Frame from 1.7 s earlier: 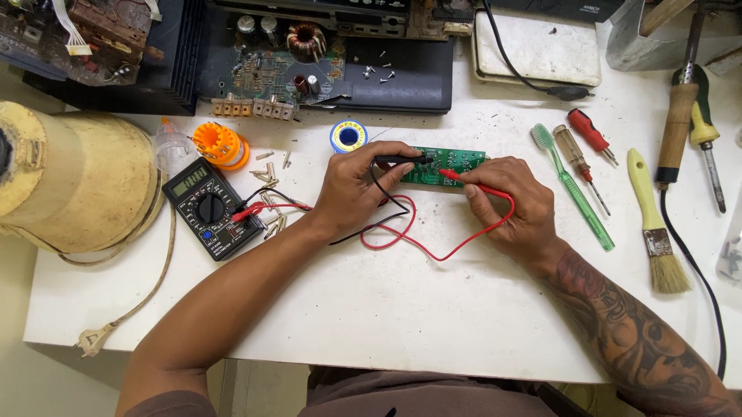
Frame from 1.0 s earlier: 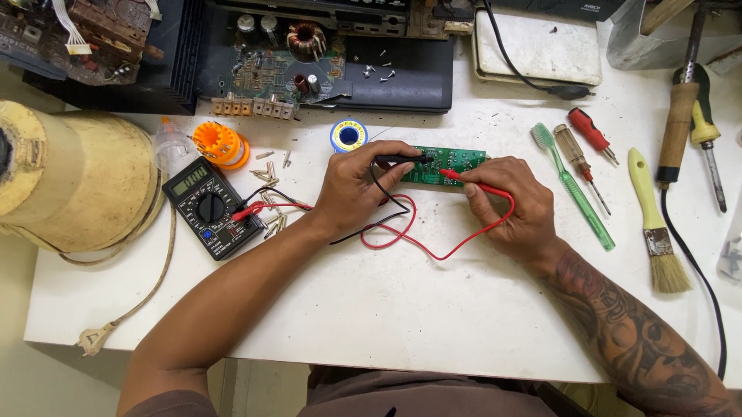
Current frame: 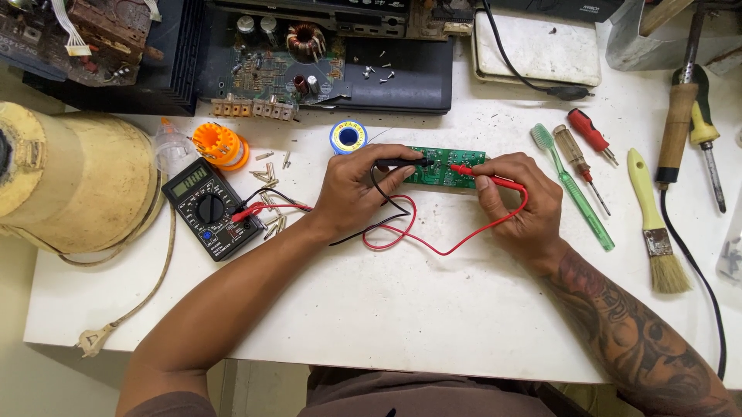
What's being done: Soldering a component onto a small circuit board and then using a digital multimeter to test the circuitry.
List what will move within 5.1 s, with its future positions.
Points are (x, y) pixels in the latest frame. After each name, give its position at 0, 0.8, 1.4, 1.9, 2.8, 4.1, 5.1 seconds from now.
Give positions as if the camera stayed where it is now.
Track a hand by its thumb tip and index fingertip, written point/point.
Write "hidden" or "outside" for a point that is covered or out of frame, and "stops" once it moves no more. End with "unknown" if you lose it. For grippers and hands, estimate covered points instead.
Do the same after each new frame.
right hand: (485, 179)/(478, 168) (484, 182)/(477, 172) (484, 181)/(477, 171) (480, 184)/(473, 177) (480, 185)/(472, 175) (479, 188)/(471, 182) (478, 189)/(472, 185)

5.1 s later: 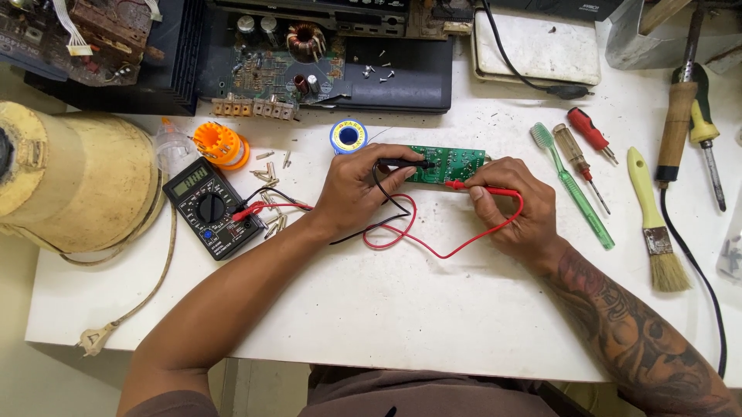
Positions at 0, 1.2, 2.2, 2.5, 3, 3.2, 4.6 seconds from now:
red multimeter probe: (474, 188) (520, 152) (435, 233) (431, 228) (437, 233) (442, 224) (491, 161)
black multimeter probe: (405, 163) (366, 163) (379, 163) (380, 157) (379, 174) (383, 174) (396, 131)
left hand: (410, 169)/(416, 157) (377, 158)/(386, 152) (373, 178)/(406, 159) (373, 174)/(409, 152) (386, 189)/(394, 160) (389, 187)/(396, 158) (409, 131)/(418, 123)
right hand: (478, 188)/(471, 184) (504, 170)/(504, 149) (456, 262)/(425, 245) (452, 255)/(420, 238) (445, 250)/(429, 239) (454, 250)/(434, 232) (498, 168)/(484, 162)

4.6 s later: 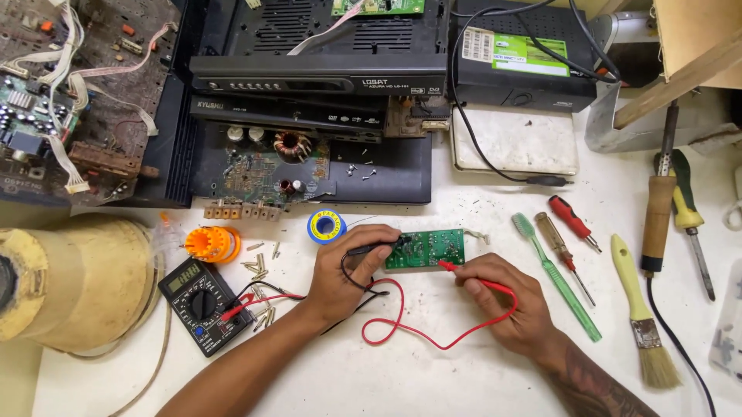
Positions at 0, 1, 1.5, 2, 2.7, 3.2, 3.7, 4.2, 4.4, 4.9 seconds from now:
red multimeter probe: (466, 275) (475, 253) (472, 254) stops
right hand: (472, 284)/(459, 274) (479, 259)/(470, 246) (476, 258)/(467, 246) (473, 258)/(466, 247) stops

